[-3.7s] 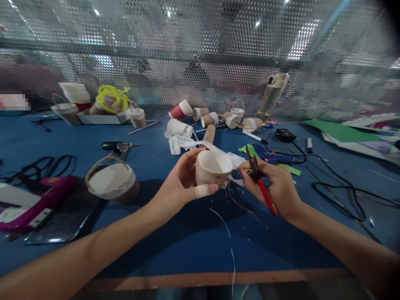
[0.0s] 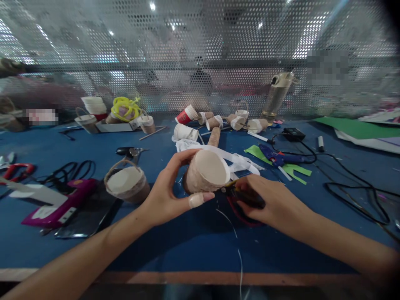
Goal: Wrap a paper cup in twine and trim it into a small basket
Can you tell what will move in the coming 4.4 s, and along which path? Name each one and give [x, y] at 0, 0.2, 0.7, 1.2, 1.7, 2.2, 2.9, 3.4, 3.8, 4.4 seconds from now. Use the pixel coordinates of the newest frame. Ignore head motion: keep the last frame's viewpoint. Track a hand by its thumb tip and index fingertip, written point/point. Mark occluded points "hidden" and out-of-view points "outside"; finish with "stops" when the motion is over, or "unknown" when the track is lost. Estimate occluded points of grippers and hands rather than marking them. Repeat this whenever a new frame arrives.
twine-wrapped paper cup: [207, 173] [197, 165] [211, 181] [214, 184] stops
red and yellow handled scissors: [236, 192] [236, 186] [261, 182] [246, 192] [244, 194] stops
left hand: [212, 196]/[201, 154] [204, 185]/[188, 147] [217, 195]/[212, 165] [220, 199]/[216, 171] [221, 199]/[220, 172] [221, 199]/[219, 169] [224, 200]/[214, 166] stops
right hand: [243, 202]/[238, 191] [247, 197]/[237, 182] [242, 193]/[246, 175] [233, 205]/[236, 184] [232, 207]/[237, 191] [233, 208]/[239, 194] [230, 210]/[237, 188] [230, 208]/[241, 193] [233, 201]/[243, 192] [234, 204]/[246, 195]

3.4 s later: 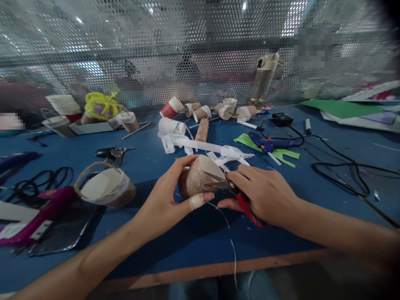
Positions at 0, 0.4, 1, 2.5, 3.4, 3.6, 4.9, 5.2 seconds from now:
twine-wrapped paper cup: [202, 178] [203, 178] [202, 177] [213, 210] [217, 220] [218, 222] [221, 233] [221, 234]
red and yellow handled scissors: [233, 187] [232, 185] [232, 185] [243, 180] [244, 182] [244, 183] [243, 186] [242, 185]
left hand: [213, 194]/[202, 161] [214, 195]/[203, 162] [212, 196]/[201, 159] [213, 231]/[218, 184] [216, 240]/[224, 191] [216, 243]/[223, 191] [219, 277]/[234, 204] [217, 278]/[233, 201]
right hand: [219, 201]/[230, 184] [222, 194]/[232, 183] [222, 197]/[235, 186] [243, 169]/[235, 166] [238, 170]/[235, 165] [235, 173]/[235, 167] [231, 178]/[231, 171] [230, 178]/[231, 171]

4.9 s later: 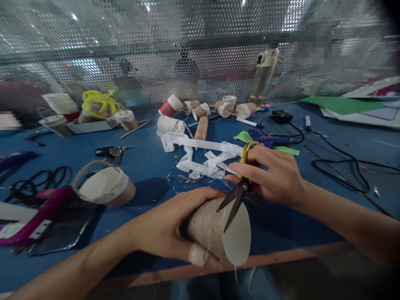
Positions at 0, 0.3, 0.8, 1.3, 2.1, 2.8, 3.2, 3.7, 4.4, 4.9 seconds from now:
twine-wrapped paper cup: [221, 231] [221, 232] [220, 229] [223, 238] [222, 243] [222, 254] [223, 255] [223, 257] [221, 226] [214, 195]
red and yellow handled scissors: [243, 183] [242, 183] [239, 184] [240, 185] [239, 187] [240, 192] [239, 193] [239, 195] [243, 186] [245, 175]
left hand: [220, 274]/[234, 202] [217, 275]/[233, 198] [215, 281]/[233, 208] outside/[235, 216] outside/[230, 234] outside/[234, 233] outside/[231, 236] outside/[233, 237] [211, 287]/[233, 206] [220, 229]/[222, 174]
right hand: [231, 175]/[231, 169] [230, 176]/[230, 169] [232, 176]/[227, 169] [235, 172]/[232, 173] [235, 174]/[231, 174] [231, 179]/[232, 179] [224, 190]/[230, 179] [222, 191]/[228, 180] [237, 177]/[232, 172] [236, 172]/[232, 169]

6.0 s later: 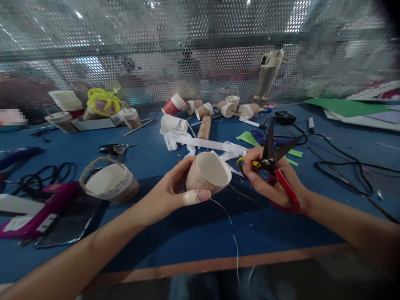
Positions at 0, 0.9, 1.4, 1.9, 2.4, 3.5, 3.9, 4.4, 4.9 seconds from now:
twine-wrapped paper cup: [208, 174] [207, 174] [204, 173] [199, 167] [196, 165] [197, 166] [198, 166] [198, 166] [203, 172]
red and yellow handled scissors: [269, 165] [269, 172] [258, 176] [256, 174] [253, 167] [270, 170] [271, 169] [273, 170] [275, 170]
left hand: [213, 194]/[211, 163] [209, 192]/[210, 161] [205, 186]/[207, 157] [196, 175]/[205, 156] [192, 168]/[203, 154] [193, 170]/[203, 154] [192, 171]/[203, 152] [194, 172]/[204, 152] [199, 193]/[206, 157]
right hand: [247, 177]/[250, 175] [250, 186]/[254, 182] [241, 182]/[241, 184] [237, 180]/[234, 183] [232, 185]/[232, 171] [249, 181]/[241, 173] [250, 178]/[243, 173] [252, 178]/[247, 175] [254, 180]/[249, 177]

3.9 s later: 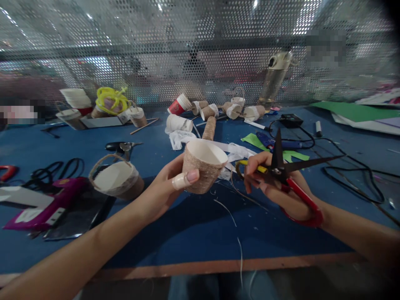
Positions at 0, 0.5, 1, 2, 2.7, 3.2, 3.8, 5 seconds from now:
twine-wrapped paper cup: [204, 167] [205, 167] [210, 173] [209, 172] [215, 181] [216, 183] [222, 200] [213, 175]
red and yellow handled scissors: [279, 172] [282, 173] [283, 173] [284, 175] [283, 176] [284, 179] [278, 185] [273, 189]
left hand: [200, 171]/[209, 152] [201, 172]/[211, 152] [207, 194]/[213, 158] [207, 194]/[213, 157] [212, 212]/[219, 165] [215, 215]/[220, 165] [217, 227]/[224, 177] [217, 201]/[210, 160]
right hand: [257, 180]/[250, 175] [260, 181]/[254, 177] [261, 182]/[256, 180] [262, 183]/[254, 180] [260, 182]/[255, 180] [263, 183]/[253, 183] [254, 189]/[250, 186] [245, 196]/[240, 185]

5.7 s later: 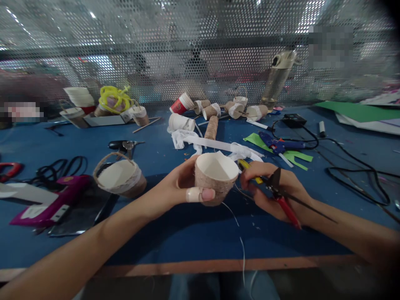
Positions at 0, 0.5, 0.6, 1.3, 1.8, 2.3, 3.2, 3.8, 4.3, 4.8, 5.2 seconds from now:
twine-wrapped paper cup: [216, 178] [218, 187] [218, 188] [219, 189] [218, 183] [211, 174] [221, 202] [225, 192] [222, 204] [227, 212] [228, 214]
red and yellow handled scissors: [274, 188] [261, 186] [259, 187] [251, 193] [249, 188] [254, 182] [258, 180] [247, 176] [250, 177] [250, 182] [250, 185]
left hand: [218, 196]/[222, 162] [209, 203]/[225, 170] [207, 202]/[226, 172] [216, 188]/[229, 175] [215, 183]/[225, 171] [222, 201]/[213, 157] [217, 200]/[222, 185] [231, 224]/[228, 166] [217, 201]/[223, 185] [220, 205]/[223, 193] [223, 208]/[223, 195]
right hand: [252, 192]/[243, 183] [252, 183]/[247, 185] [250, 185]/[245, 185] [247, 188]/[244, 189] [246, 186]/[243, 183] [252, 179]/[243, 178] [251, 178]/[247, 166] [248, 173]/[241, 163] [249, 174]/[241, 160] [249, 171]/[243, 164] [243, 172]/[242, 166]

